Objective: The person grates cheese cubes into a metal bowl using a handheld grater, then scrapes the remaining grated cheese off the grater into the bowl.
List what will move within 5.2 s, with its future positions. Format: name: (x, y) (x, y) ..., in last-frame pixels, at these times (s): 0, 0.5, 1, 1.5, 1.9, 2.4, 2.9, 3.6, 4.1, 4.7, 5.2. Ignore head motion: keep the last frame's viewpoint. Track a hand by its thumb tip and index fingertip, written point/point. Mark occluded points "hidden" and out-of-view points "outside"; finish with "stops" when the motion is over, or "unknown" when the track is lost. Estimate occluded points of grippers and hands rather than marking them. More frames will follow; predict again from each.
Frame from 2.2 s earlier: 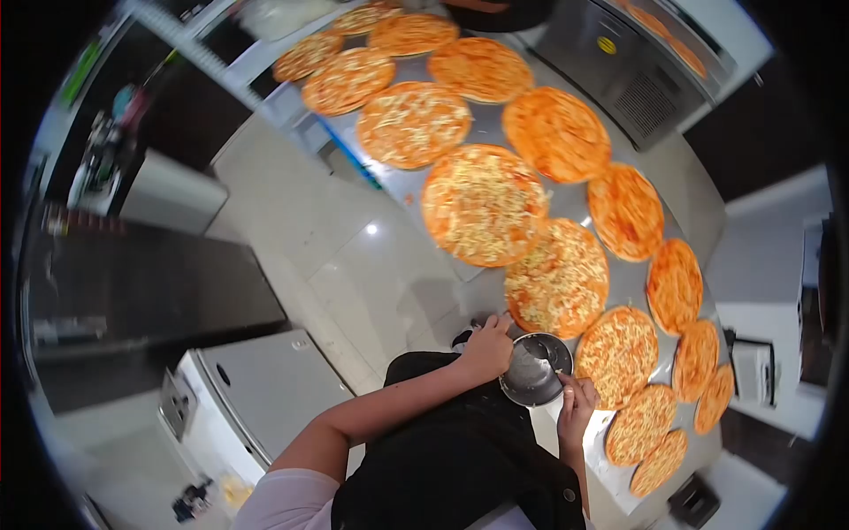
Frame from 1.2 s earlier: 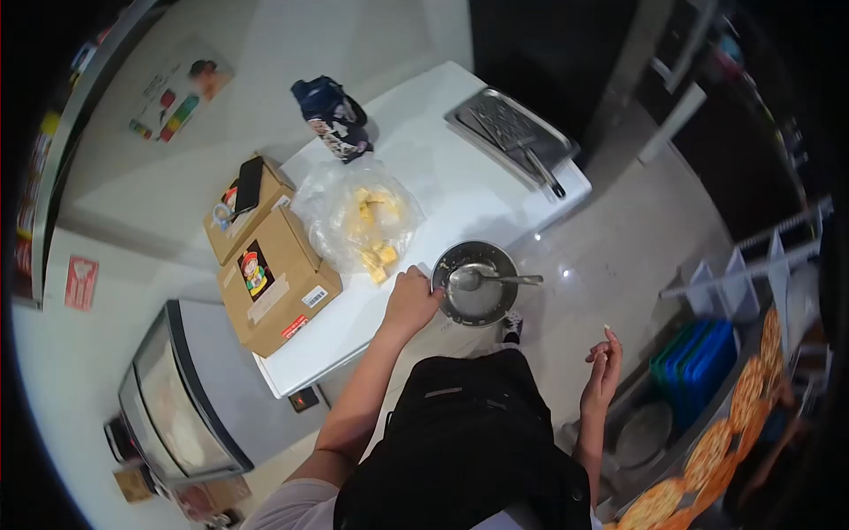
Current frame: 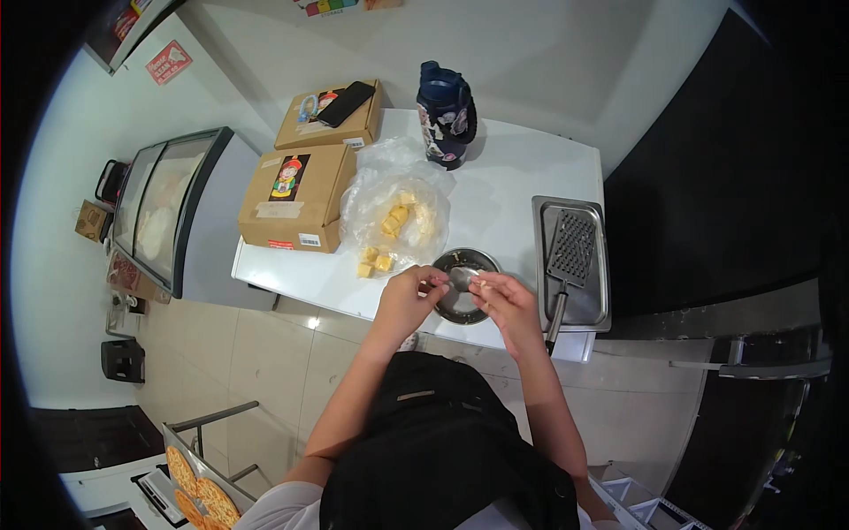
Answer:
handheld metal grater: (572, 248) (572, 248) (572, 248) (572, 248) (572, 248) (572, 248) (572, 248) (572, 248) (578, 249) (579, 250) (506, 233)
left hand: (443, 293)/(444, 282) (417, 276)/(417, 275) (439, 253)/(442, 253) (554, 356)/(541, 311) (580, 330)/(550, 299) (568, 380)/(556, 360) (491, 458)/(540, 483) (394, 483)/(472, 493) (393, 474)/(442, 451) (405, 301)/(435, 276) (507, 283)/(521, 295)
right hand: (491, 283)/(487, 275) (460, 292)/(455, 287) (463, 300)/(457, 291) (595, 336)/(591, 324) (610, 344)/(609, 329) (642, 366)/(645, 348) (628, 331)/(634, 309) (580, 323)/(592, 297) (583, 315)/(598, 291) (574, 308)/(590, 282) (524, 337)/(556, 306)

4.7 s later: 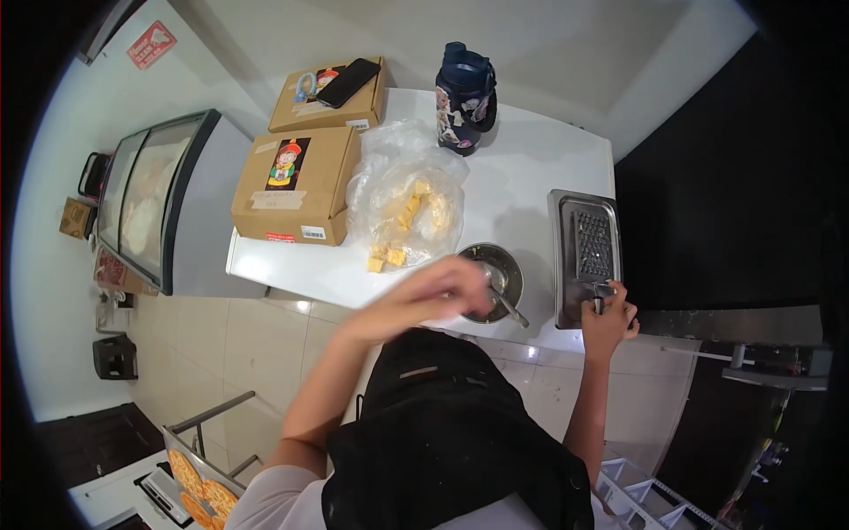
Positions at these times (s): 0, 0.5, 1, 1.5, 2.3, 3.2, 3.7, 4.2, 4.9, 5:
handheld metal grater: (594, 246) (529, 231) (452, 320) (411, 313) (392, 318) (464, 287) (470, 293) (473, 288) stops
yellow cheese cube: hidden hidden hidden hidden hidden (492, 269) (486, 279) (470, 297) (477, 286) (496, 267)
left hand: (460, 327)/(484, 294) (539, 289)/(552, 300) (416, 357)/(412, 368) (375, 351)/(373, 353) (351, 350)/(351, 350) (433, 312)/(432, 329) (446, 318)/(445, 337) (446, 314)/(443, 334) (449, 320)/(451, 324) (449, 321)/(452, 324)
right hand: (593, 307)/(610, 282) (556, 344)/(589, 315) (440, 228)/(425, 219) (420, 237)/(425, 236) (394, 251)/(400, 236) (491, 280)/(496, 262) (483, 291)/(484, 275) (481, 296)/(478, 282) (481, 293)/(478, 280) (486, 288)/(482, 274)

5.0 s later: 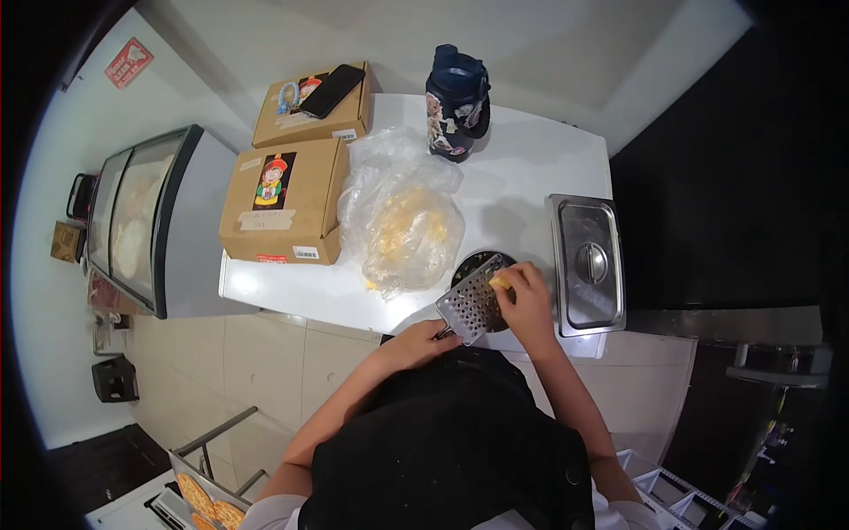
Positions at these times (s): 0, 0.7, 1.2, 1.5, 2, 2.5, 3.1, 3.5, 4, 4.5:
yellow cheese cube: (499, 282) (507, 283) (485, 312) (480, 317) (505, 289) (479, 313) (475, 319) (483, 304) (508, 281) (532, 282)
right hand: (489, 304)/(485, 290) (498, 299)/(495, 288) (496, 308)/(492, 297) (495, 309)/(492, 298) (493, 310)/(489, 300) (497, 303)/(495, 297) (487, 313)/(483, 307) (496, 299)/(494, 293) (498, 301)/(497, 295) (525, 289)/(526, 279)

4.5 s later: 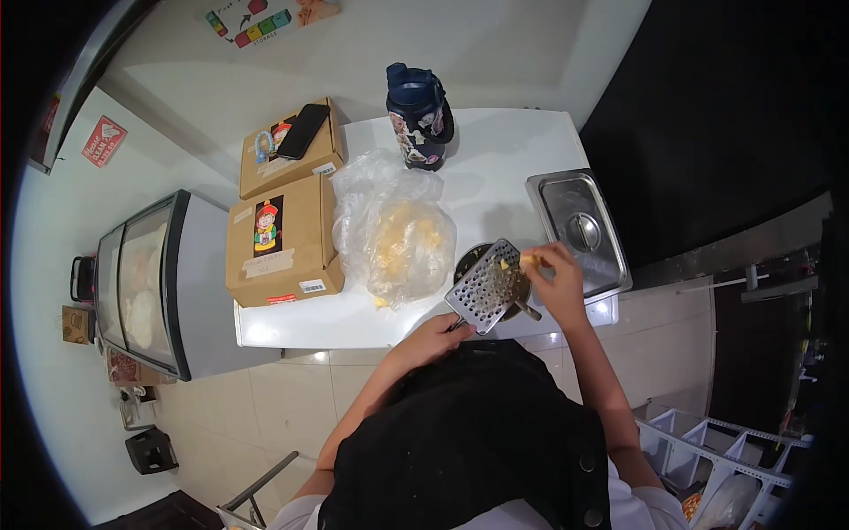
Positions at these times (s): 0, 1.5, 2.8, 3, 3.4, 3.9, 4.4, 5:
yellow cheese cube: (527, 261) (495, 286) (492, 285) (480, 307) (484, 309) (511, 268) (482, 306) (506, 274)
right hand: (522, 270)/(520, 260) (495, 293)/(495, 282) (490, 304)/(487, 295) (493, 300)/(490, 292) (487, 314)/(485, 307) (511, 275)/(510, 268) (486, 311)/(482, 304) (502, 292)/(498, 285)

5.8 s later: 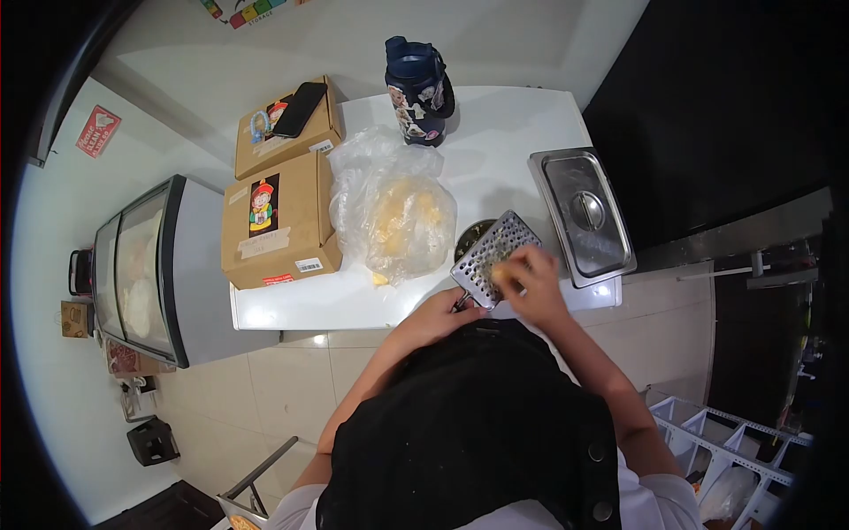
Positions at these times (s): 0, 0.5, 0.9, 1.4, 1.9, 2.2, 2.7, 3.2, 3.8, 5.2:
yellow cheese cube: (500, 273) (497, 257) (482, 281) (513, 239) (485, 268) (501, 249) (483, 274) (498, 244) (511, 251) (487, 267)
right hand: (501, 275)/(500, 264) (501, 265)/(498, 255) (492, 284)/(487, 272) (511, 250)/(508, 239) (488, 274)/(485, 265) (496, 266)/(494, 257) (495, 266)/(493, 259) (499, 260)/(495, 250) (507, 266)/(505, 251) (490, 274)/(488, 265)

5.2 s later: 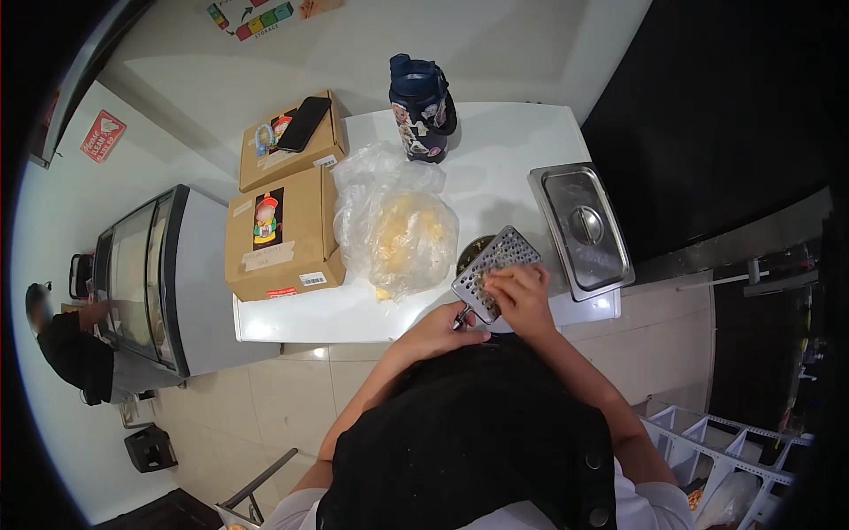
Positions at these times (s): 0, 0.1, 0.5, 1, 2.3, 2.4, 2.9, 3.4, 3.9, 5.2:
yellow cheese cube: (488, 282) (503, 269) (486, 291) (481, 294) (496, 267) (482, 285) (505, 270) (505, 275) (479, 288) hidden
left hand: (484, 334)/(470, 330) (483, 335)/(469, 332) (486, 334)/(472, 328) (483, 332)/(470, 330) (481, 329)/(469, 328) (482, 332)/(471, 331) (482, 328)/(471, 327) (480, 326)/(468, 328) (477, 327)/(468, 330) (467, 346)/(449, 339)
right hand: (492, 289)/(490, 280) (501, 278)/(499, 270) (500, 285)/(497, 278) (492, 294)/(489, 288) (497, 278)/(491, 271) (488, 296)/(482, 291) (509, 282)/(506, 272) (506, 286)/(503, 270) (481, 292)/(483, 283) (489, 261)/(494, 254)

